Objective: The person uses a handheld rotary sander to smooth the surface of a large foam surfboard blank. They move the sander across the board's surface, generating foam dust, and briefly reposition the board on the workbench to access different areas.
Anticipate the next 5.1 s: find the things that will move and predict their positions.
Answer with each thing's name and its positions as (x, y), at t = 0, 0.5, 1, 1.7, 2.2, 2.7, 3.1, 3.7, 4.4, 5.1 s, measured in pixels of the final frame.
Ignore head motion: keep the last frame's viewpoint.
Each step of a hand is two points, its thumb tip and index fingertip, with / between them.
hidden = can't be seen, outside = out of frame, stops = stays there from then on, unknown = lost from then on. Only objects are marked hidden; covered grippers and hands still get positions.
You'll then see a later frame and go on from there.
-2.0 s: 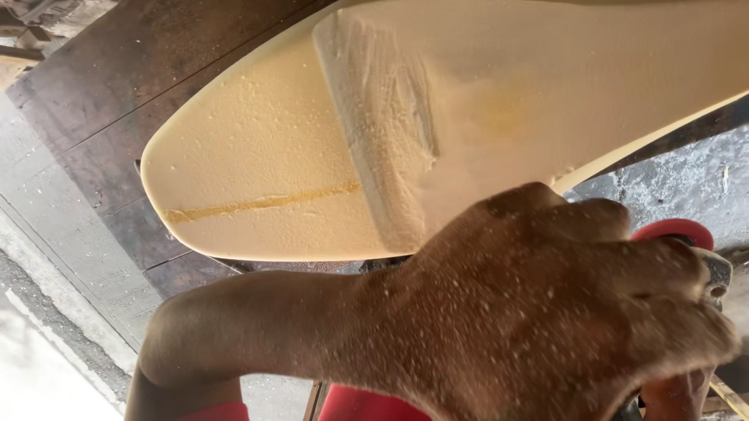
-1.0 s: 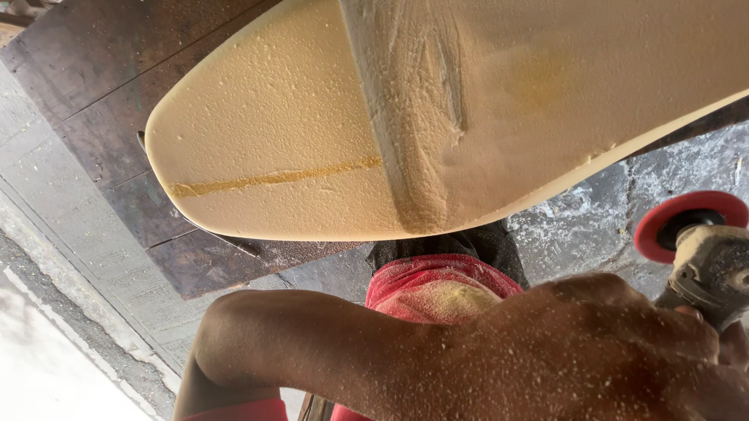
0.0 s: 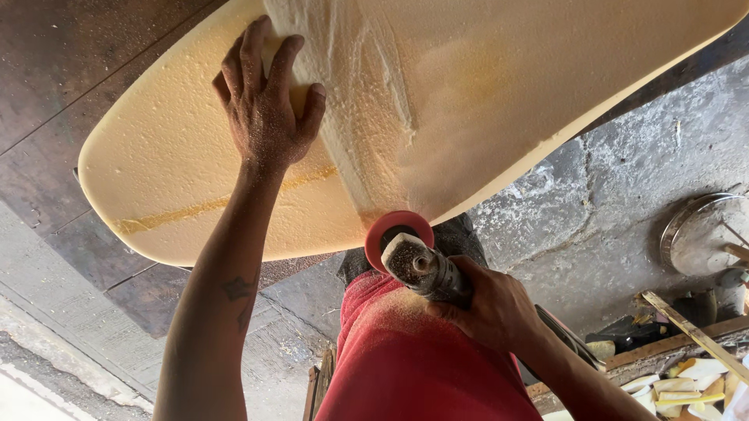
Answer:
rotary sander with red disc: (435, 275) (451, 267) (607, 184) (461, 262) (651, 166) (458, 256) (536, 199) (458, 242) (567, 161) (447, 239)
left hand: (314, 85)/(295, 42) (311, 88)/(293, 44) (311, 93)/(296, 52) (310, 93)/(295, 53) (311, 89)/(296, 52) (314, 89)/(299, 54) (312, 89)/(300, 54) (307, 85)/(302, 53) (306, 82)/(303, 56) (302, 91)/(304, 59)
right hand: (427, 307)/(443, 259) (442, 299)/(458, 259) (586, 206)/(591, 201) (454, 292)/(464, 248) (614, 177)/(615, 177) (451, 287)/(461, 243) (529, 224)/(542, 205) (453, 272)/(458, 227) (551, 184)/(564, 168) (441, 273)/(447, 227)

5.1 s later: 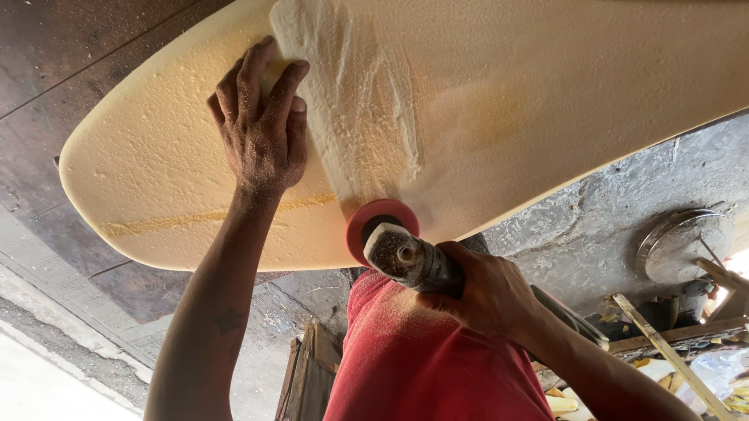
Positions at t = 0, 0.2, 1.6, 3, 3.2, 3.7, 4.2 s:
rotary sander with red disc: (431, 267) (460, 254) (466, 236) (568, 196) (621, 189) (442, 273) (648, 226)
right hand: (420, 302)/(432, 252) (443, 288)/(457, 242) (451, 270)/(465, 222) (548, 217)/(568, 204) (581, 210)/(592, 195) (431, 303)/(444, 254) (615, 243)/(624, 232)

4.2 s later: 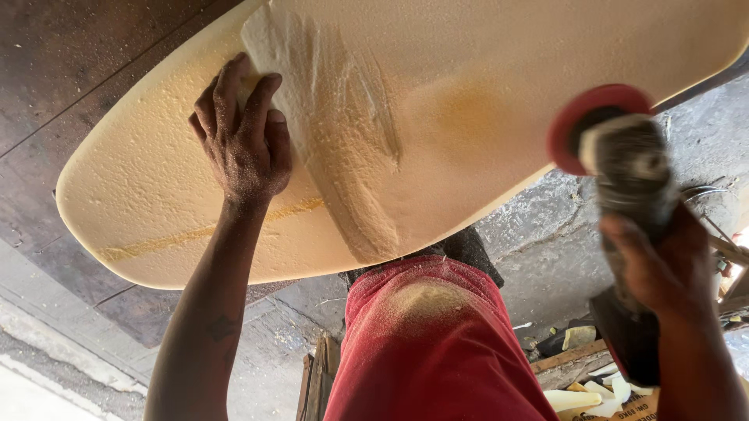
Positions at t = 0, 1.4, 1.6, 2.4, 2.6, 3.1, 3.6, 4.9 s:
pale yellow foam blank: (392, 129) (393, 165) (393, 165) (393, 165) (393, 166) (384, 164) (420, 158) (452, 148)
rotary sander with red disc: (634, 201) (599, 337) (611, 349) (609, 332) hidden hidden hidden hidden
left hand: (269, 113)/(274, 76) (477, 273)/(465, 268) (494, 293)/(481, 288) (463, 219)/(456, 193) (442, 172)/(447, 152) (370, 188)/(353, 191) (348, 179)/(312, 165) (376, 240)/(353, 188)
right hand: (603, 220)/(612, 210) (599, 328)/(587, 330) (608, 340)/(600, 342) (607, 326)/(593, 321) unknown

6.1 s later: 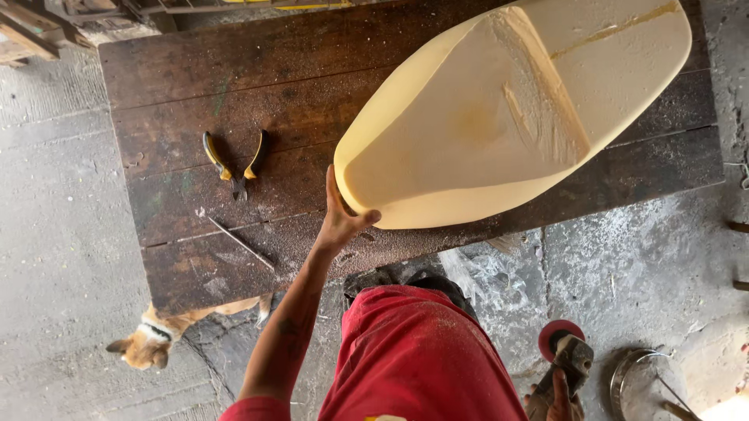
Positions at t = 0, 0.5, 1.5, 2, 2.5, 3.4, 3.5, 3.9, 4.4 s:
pale yellow foam blank: (515, 117) (515, 117) (508, 117) (512, 117) (510, 118) (505, 114) (505, 114) (497, 119) (503, 123)
rotary sander with red disc: (565, 368) (553, 364) (553, 359) (563, 363) (573, 386) (613, 407) (616, 406) (601, 400) (584, 334)
left hand: (381, 206)/(329, 157) (394, 172)/(382, 113) (332, 159)/(332, 163) (348, 157)/(387, 147) (362, 154)/(399, 143) (386, 163)/(417, 154) (389, 166)/(419, 157) (384, 180)/(410, 171) (312, 196)/(303, 185)
right hand: (560, 346)/(552, 348) (547, 344)/(540, 344) (547, 339)/(542, 340) (556, 347)/(552, 348) (566, 364)/(562, 362) (609, 400)/(608, 390) (613, 400)/(610, 391) (600, 391)/(597, 386) (577, 328)/(572, 328)

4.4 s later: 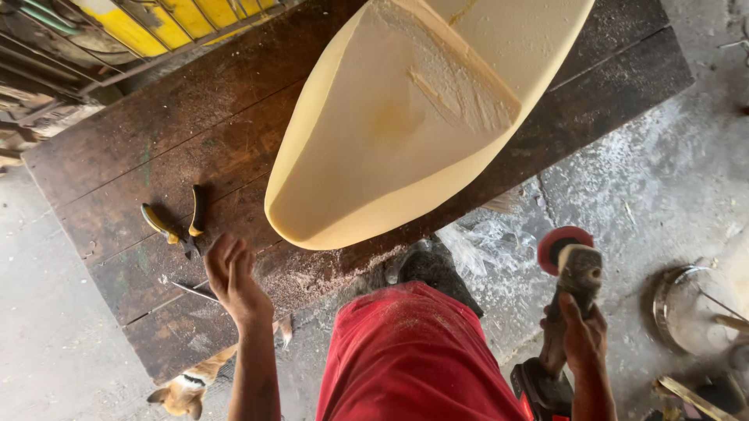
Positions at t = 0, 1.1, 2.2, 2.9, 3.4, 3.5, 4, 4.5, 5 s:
pale yellow foam blank: (421, 105) (393, 131) (397, 136) stops
rotary sander with red disc: (573, 292) (488, 284) (396, 255) (477, 219) (388, 262) (393, 259) (450, 229) (407, 256) (407, 249)
left hand: (249, 240)/(241, 230) (308, 171)/(271, 138) (322, 150)/(299, 115) (319, 152)/(295, 118) (320, 154)/(297, 118) (320, 154)/(298, 120) (318, 154)/(296, 122) (322, 156)/(298, 123) (325, 155)/(302, 121)
right hand: (563, 289)/(563, 287) (477, 299)/(489, 288) (387, 271)/(400, 257) (469, 235)/(476, 238) (383, 277)/(396, 263) (387, 272)/(400, 263) (444, 238)/(453, 239) (407, 272)/(412, 250) (400, 265)/(408, 247)

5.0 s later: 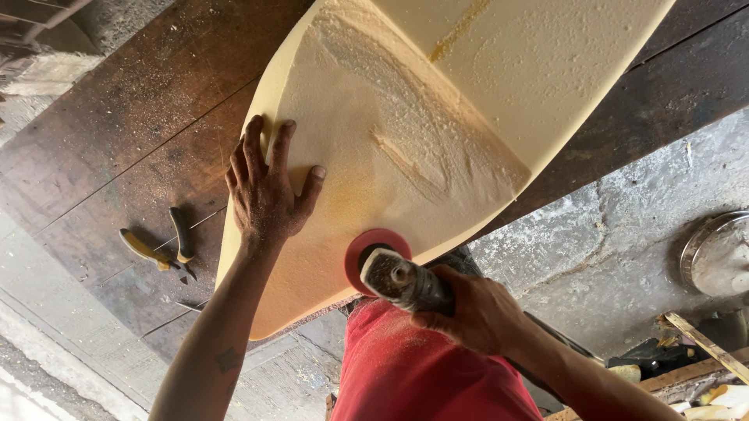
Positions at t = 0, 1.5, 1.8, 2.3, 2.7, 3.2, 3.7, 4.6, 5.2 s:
rotary sander with red disc: (421, 289) (438, 273) (464, 256) (404, 298) (412, 290) (474, 240) (392, 304) (470, 238) (366, 323)
left hand: (319, 165)/(284, 120) (321, 169)/(288, 124) (322, 170)/(287, 126) (316, 164)/(290, 124) (298, 157)/(292, 126) (298, 157)/(291, 125) (301, 159)/(293, 126) stops
right hand: (412, 320)/(423, 276) (427, 303)/(441, 269) (461, 281)/(470, 254) (401, 331)/(410, 281) (404, 323)/(414, 275) (464, 271)/(478, 242) (387, 336)/(397, 285) (450, 272)/(474, 246) (360, 357)/(373, 308)

